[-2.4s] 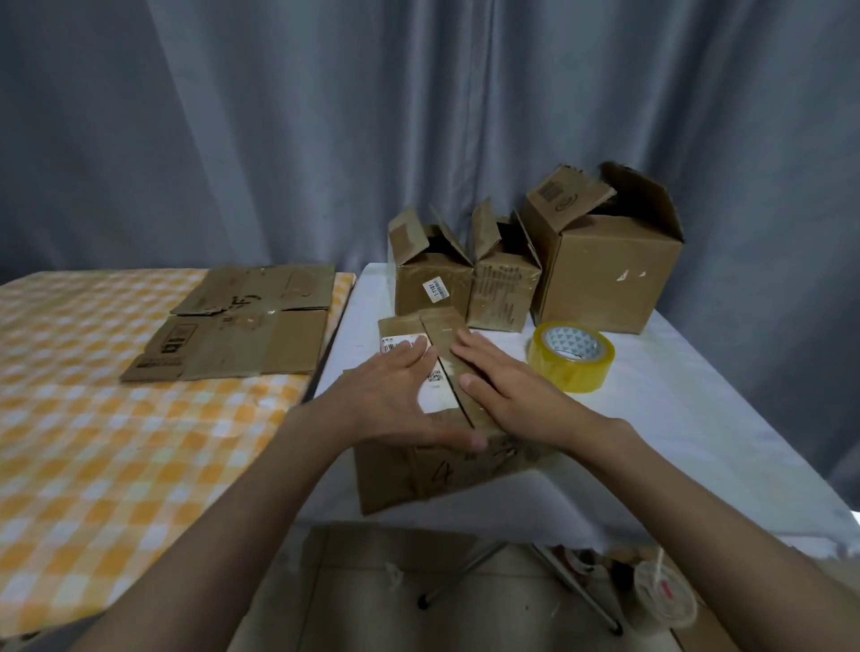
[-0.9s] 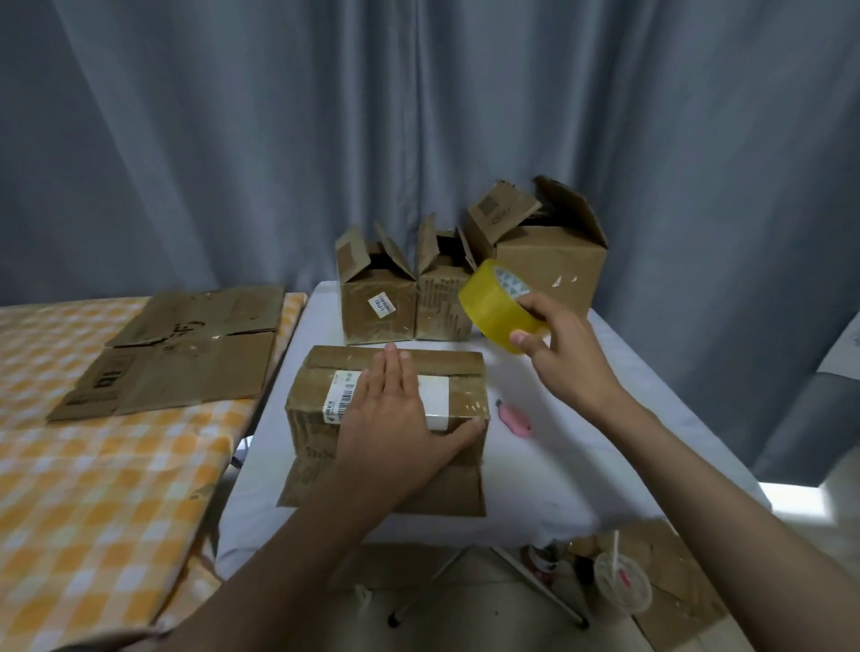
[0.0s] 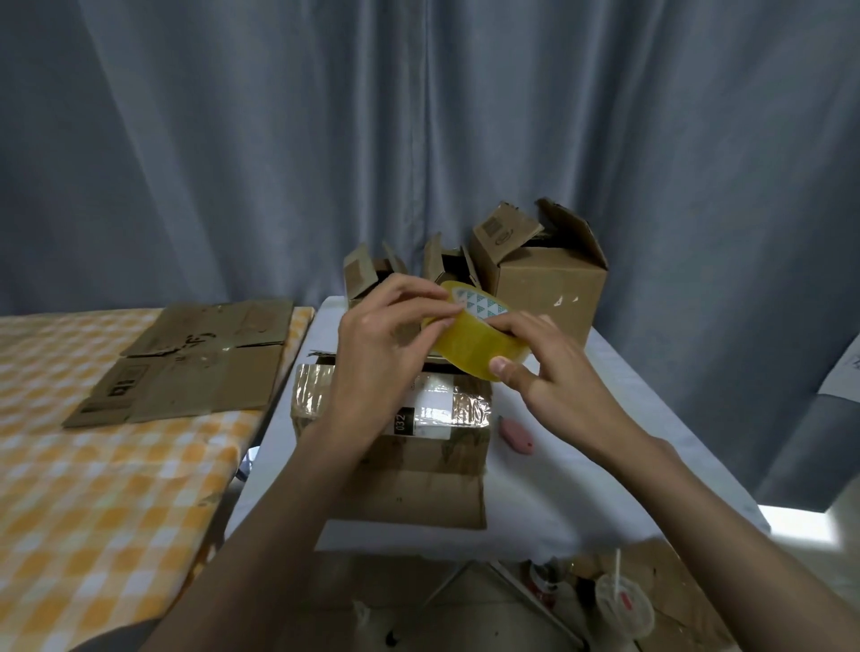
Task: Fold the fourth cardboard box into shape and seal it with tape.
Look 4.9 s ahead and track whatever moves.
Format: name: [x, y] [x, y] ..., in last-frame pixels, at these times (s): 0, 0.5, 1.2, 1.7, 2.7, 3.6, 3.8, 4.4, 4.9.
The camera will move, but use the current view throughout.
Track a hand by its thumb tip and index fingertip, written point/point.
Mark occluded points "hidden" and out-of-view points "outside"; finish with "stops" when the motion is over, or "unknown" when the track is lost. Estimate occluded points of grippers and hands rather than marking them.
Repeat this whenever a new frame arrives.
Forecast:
yellow packing tape roll: [477, 332] [492, 331] [424, 342] [415, 358] [389, 361] [389, 358] [381, 357] [449, 364] [452, 363]
left hand: [450, 318]/[454, 298] [423, 287]/[425, 287] [358, 326]/[349, 320] [337, 348]/[336, 342] [300, 386]/[310, 386] [342, 405]/[336, 369] [344, 405]/[345, 366] [342, 406]/[343, 362] [393, 415]/[380, 363]
right hand: [489, 358]/[477, 327] [477, 303]/[503, 329] [435, 344]/[432, 310] [429, 375]/[435, 351] [404, 365]/[403, 320] [395, 374]/[412, 347] [392, 380]/[410, 351] [466, 360]/[464, 335] [462, 382]/[468, 365]

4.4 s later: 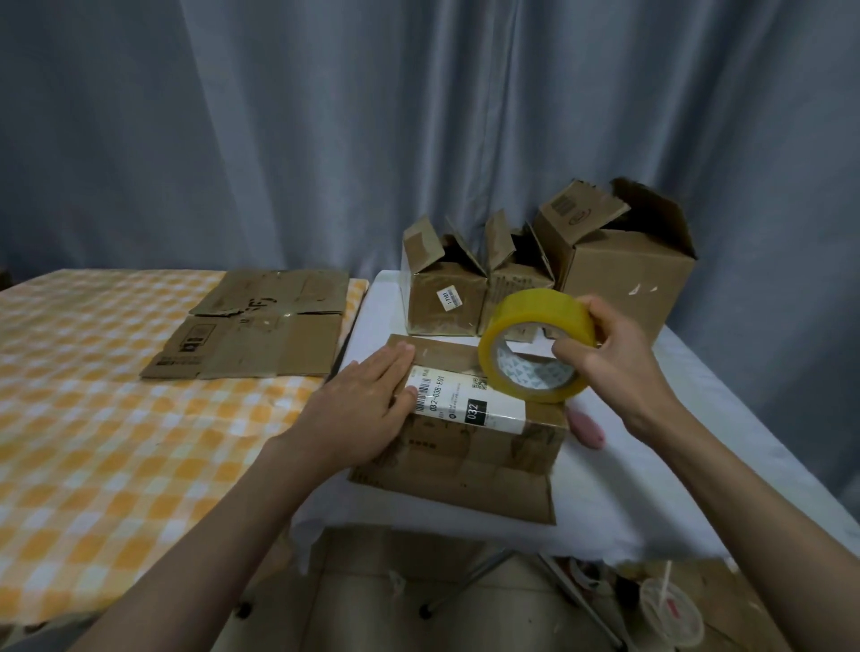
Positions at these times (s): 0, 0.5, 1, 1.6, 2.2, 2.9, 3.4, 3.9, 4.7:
cardboard box with white shipping label: [464, 423] [466, 419] [451, 411] [450, 409] [451, 402] [406, 397] stops
yellow packing tape roll: [536, 345] [533, 345] [510, 335] [637, 393] [633, 398] [565, 421] [572, 421] [575, 422] [577, 426]
small pink box cutter: [585, 428] [585, 428] [585, 428] [585, 428] [585, 428] [585, 428] [585, 428] [611, 371] [551, 345]
left hand: [413, 381]/[413, 336] [466, 394]/[451, 339] [474, 397]/[445, 336] [472, 396]/[447, 338] [584, 402]/[524, 328] [491, 397]/[478, 338] [556, 376]/[474, 352] [562, 378]/[478, 351] [561, 382]/[477, 346]
right hand: [551, 344]/[549, 317] [542, 366]/[547, 349] [529, 352]/[533, 337] [653, 384]/[642, 367] [643, 385]/[638, 370] [568, 416]/[584, 391] [613, 349]/[594, 379] [592, 383]/[600, 359] [547, 357]/[529, 338]

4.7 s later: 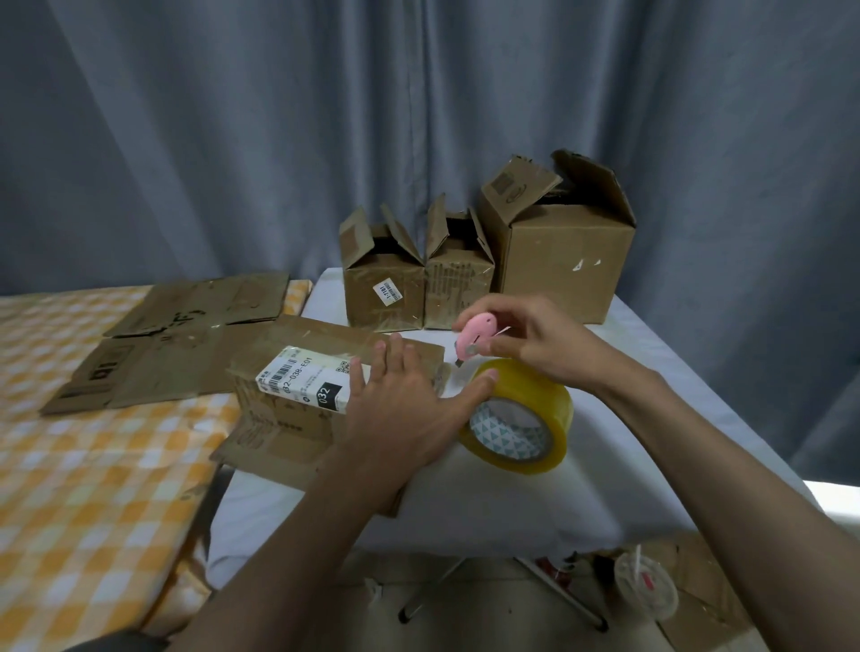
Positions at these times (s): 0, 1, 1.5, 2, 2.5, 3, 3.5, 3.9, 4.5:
yellow packing tape roll: [515, 417] [513, 416] [515, 415] [511, 418] [531, 422] [534, 427] [512, 423] [527, 398] [505, 403]
small pink box cutter: [476, 335] [465, 348] hidden hidden hidden hidden hidden hidden hidden
left hand: [490, 373]/[410, 341] [491, 376]/[409, 341] [492, 374]/[408, 338] [475, 357]/[412, 351] [443, 356]/[408, 331] [446, 366]/[416, 320] [474, 360]/[472, 372] [481, 333]/[483, 344] [465, 365]/[455, 324]
right hand: [477, 347]/[456, 328] [478, 348]/[453, 354] [522, 346]/[496, 355] [461, 368]/[458, 380] [490, 360]/[489, 369] [515, 362]/[511, 363] [486, 385]/[489, 332] [500, 356]/[503, 343] [483, 381]/[489, 339]

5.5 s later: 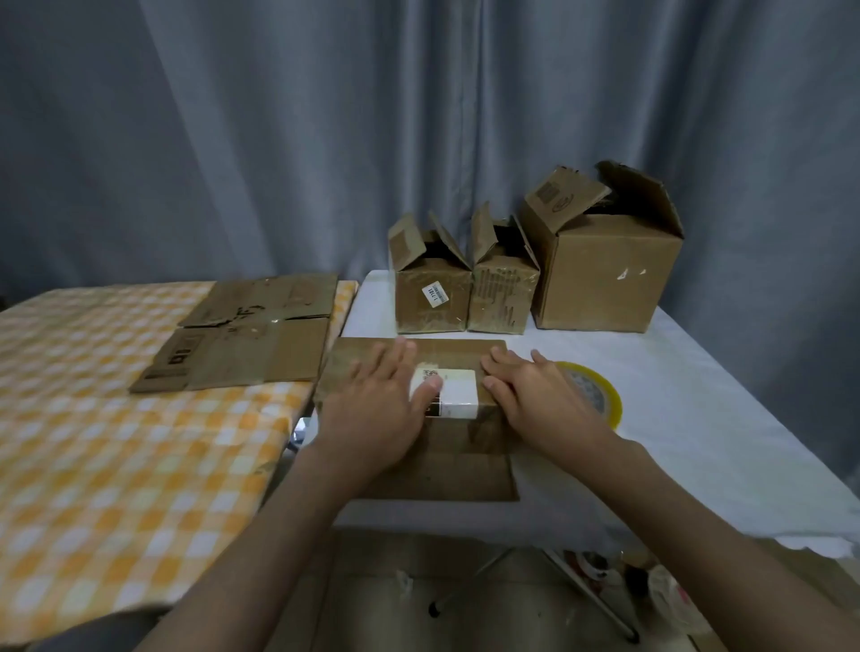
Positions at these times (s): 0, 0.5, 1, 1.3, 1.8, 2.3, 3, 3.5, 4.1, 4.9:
cardboard box with white shipping label: [423, 414] [414, 416] [414, 415] [414, 413] [418, 416] [413, 419] [413, 415] [408, 420] stops
yellow packing tape roll: [583, 401] [583, 401] [583, 401] [583, 401] [583, 401] [583, 401] [571, 413] [595, 375] [630, 419] [648, 457]
left hand: [434, 373]/[413, 334] [362, 363]/[343, 363] [348, 354]/[336, 352] [339, 356]/[339, 358] [442, 412]/[449, 367] [513, 435]/[451, 373] [468, 462]/[464, 362] [514, 412]/[458, 367] [579, 359]/[589, 350] [537, 341]/[542, 341]
right hand: [490, 372]/[484, 361] [489, 359]/[498, 342] [489, 352]/[501, 357] [488, 361]/[502, 334] [494, 355]/[492, 344] [489, 368]/[494, 358] [563, 436]/[568, 425] [611, 380]/[609, 377] [644, 412]/[630, 410] [615, 363]/[592, 412]

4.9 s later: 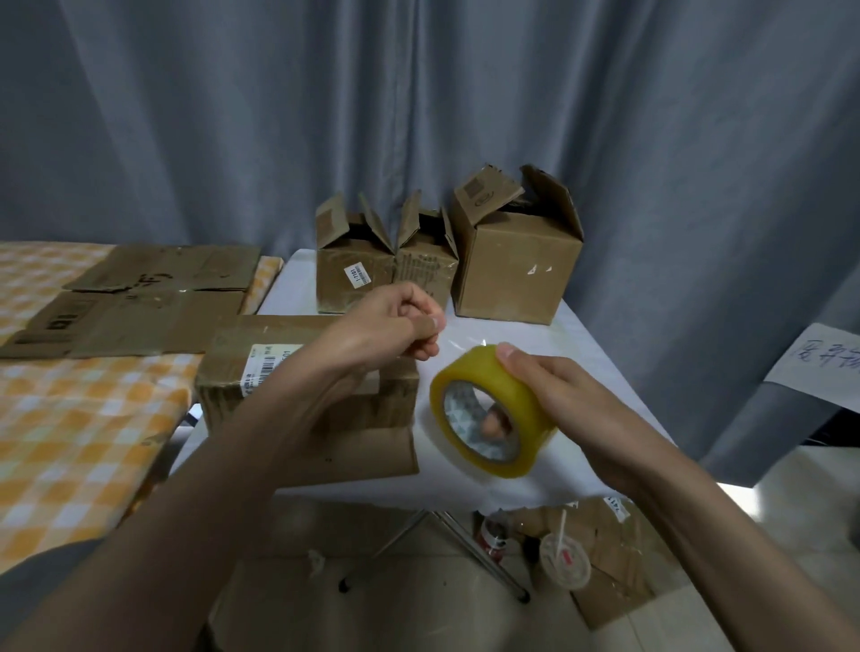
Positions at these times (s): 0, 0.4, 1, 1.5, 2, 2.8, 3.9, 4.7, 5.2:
cardboard box with white shipping label: [312, 393] [312, 393] [312, 393] [315, 392] [308, 369] [306, 365] stops
yellow packing tape roll: [492, 410] [471, 413] [439, 447] [433, 447] [422, 410] [422, 417] [421, 412] [423, 415] [417, 418]
small pink box cutter: [463, 384] [463, 384] [463, 384] [463, 384] [466, 374] [470, 359] [451, 344] hidden hidden
left hand: [435, 319]/[440, 320] [411, 274]/[420, 281] [408, 297]/[411, 301] [410, 293]/[416, 264] [413, 324]/[409, 316] [434, 363]/[409, 326] [436, 373]/[409, 324] [436, 374]/[409, 325] [405, 337]/[406, 333]
right hand: [495, 340]/[478, 385] [468, 362]/[456, 389] [427, 394]/[422, 409] [418, 393]/[420, 408] [413, 369]/[411, 378] [469, 361]/[459, 355] [447, 350]/[437, 345] [409, 361]/[412, 368] [414, 368]/[416, 362]

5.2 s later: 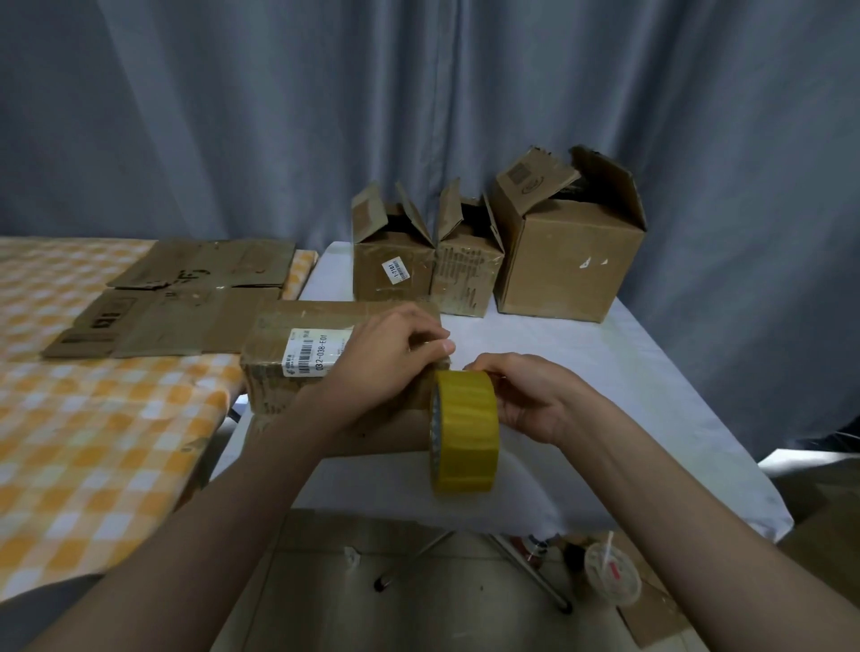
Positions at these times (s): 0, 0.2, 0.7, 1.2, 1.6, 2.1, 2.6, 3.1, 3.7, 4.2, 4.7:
cardboard box with white shipping label: [343, 374] [343, 374] [346, 374] [345, 374] [345, 374] [345, 374] [345, 374] [344, 383] [337, 393] stops
yellow packing tape roll: [465, 430] [469, 429] [508, 429] [508, 436] [502, 426] [531, 392] [573, 367] [593, 386] stops
left hand: [451, 340]/[451, 335] [459, 350]/[449, 336] [440, 373]/[450, 329] [519, 373]/[513, 363] [486, 351]/[484, 362] [486, 286]/[484, 298] [465, 328]/[465, 302] [444, 383]/[442, 339] [442, 398]/[442, 366] [457, 405]/[447, 365] [445, 395]/[436, 376]
right hand: [461, 375]/[462, 367] [471, 373]/[471, 371] [511, 366]/[508, 365] [522, 359]/[510, 362] [492, 387]/[501, 356] [526, 333]/[529, 337] [563, 351]/[574, 328] [533, 333]/[530, 322] [452, 315]/[426, 322] [462, 327]/[430, 328] [445, 326]/[434, 323]

